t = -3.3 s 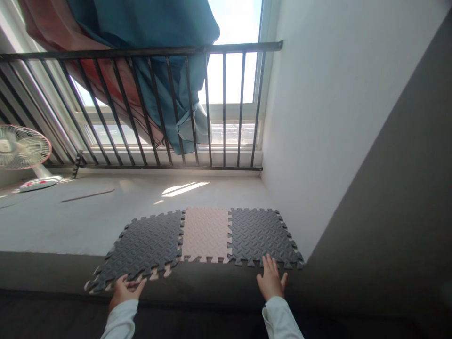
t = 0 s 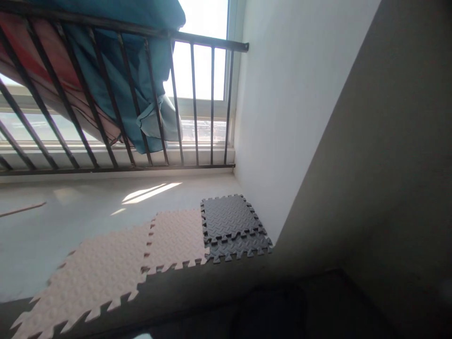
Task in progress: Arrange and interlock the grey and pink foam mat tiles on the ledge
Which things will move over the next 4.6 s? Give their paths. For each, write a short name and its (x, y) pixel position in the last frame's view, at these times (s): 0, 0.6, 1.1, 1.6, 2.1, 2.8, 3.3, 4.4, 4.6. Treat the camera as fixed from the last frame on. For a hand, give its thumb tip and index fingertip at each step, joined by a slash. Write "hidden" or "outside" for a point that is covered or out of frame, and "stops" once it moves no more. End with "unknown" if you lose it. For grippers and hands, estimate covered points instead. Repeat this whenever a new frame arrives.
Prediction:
grey foam mat tile: (229, 217) (229, 217) (229, 217) (229, 216) (227, 205) (223, 193) stops

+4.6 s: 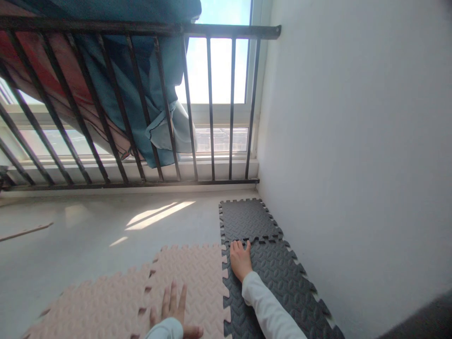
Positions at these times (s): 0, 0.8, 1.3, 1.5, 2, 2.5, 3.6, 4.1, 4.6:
right hand: (234, 251)/(230, 246) (243, 247)/(238, 245) (249, 239)/(251, 238) (250, 237)/(250, 237) (252, 238)/(249, 240) (246, 243)/(251, 239) (264, 243)/(267, 241) (263, 245)/(271, 234) (260, 248)/(267, 242)

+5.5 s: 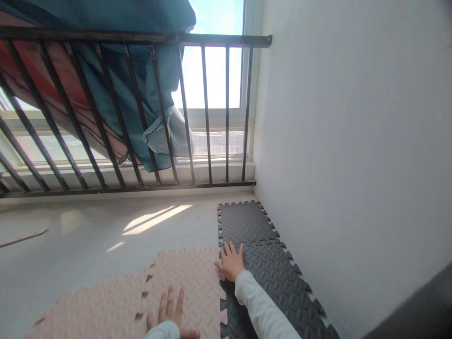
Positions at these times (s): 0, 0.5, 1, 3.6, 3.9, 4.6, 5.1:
pink foam mat tile: (92, 311) (92, 311) (92, 311) (192, 227) stops
left hand: (191, 334)/(180, 289) (195, 332)/(182, 288) outside/(168, 316) (208, 242)/(204, 236) (211, 245)/(212, 241) stops
right hand: (216, 259)/(219, 248) (233, 272)/(237, 261) (267, 331)/(267, 305) (247, 319)/(249, 299) unknown

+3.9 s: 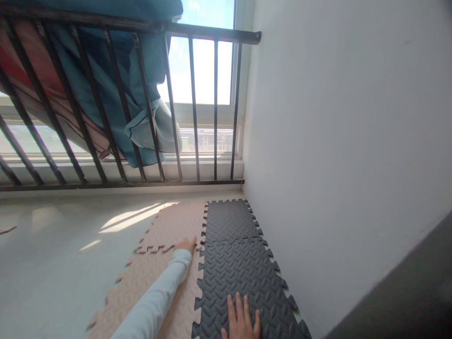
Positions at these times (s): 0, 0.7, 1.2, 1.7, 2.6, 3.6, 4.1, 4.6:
left hand: (194, 243)/(196, 239) (194, 241)/(197, 238) (195, 243)/(197, 237) (203, 247)/(202, 238) (172, 250)/(167, 244) (204, 232)/(200, 224) (207, 229)/(206, 224) (203, 217)/(201, 211)

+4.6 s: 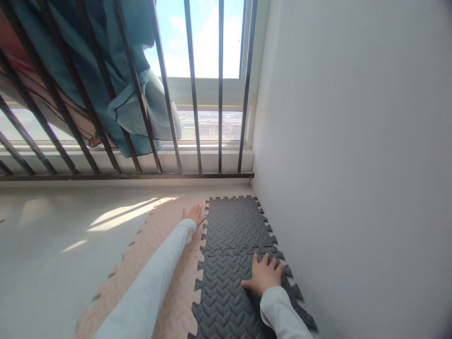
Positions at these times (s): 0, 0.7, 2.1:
left hand: (205, 216)/(203, 208) (209, 210)/(207, 204) (168, 333)/(169, 300)
right hand: (244, 285)/(257, 254) (243, 290)/(257, 255) (243, 287)/(254, 263)

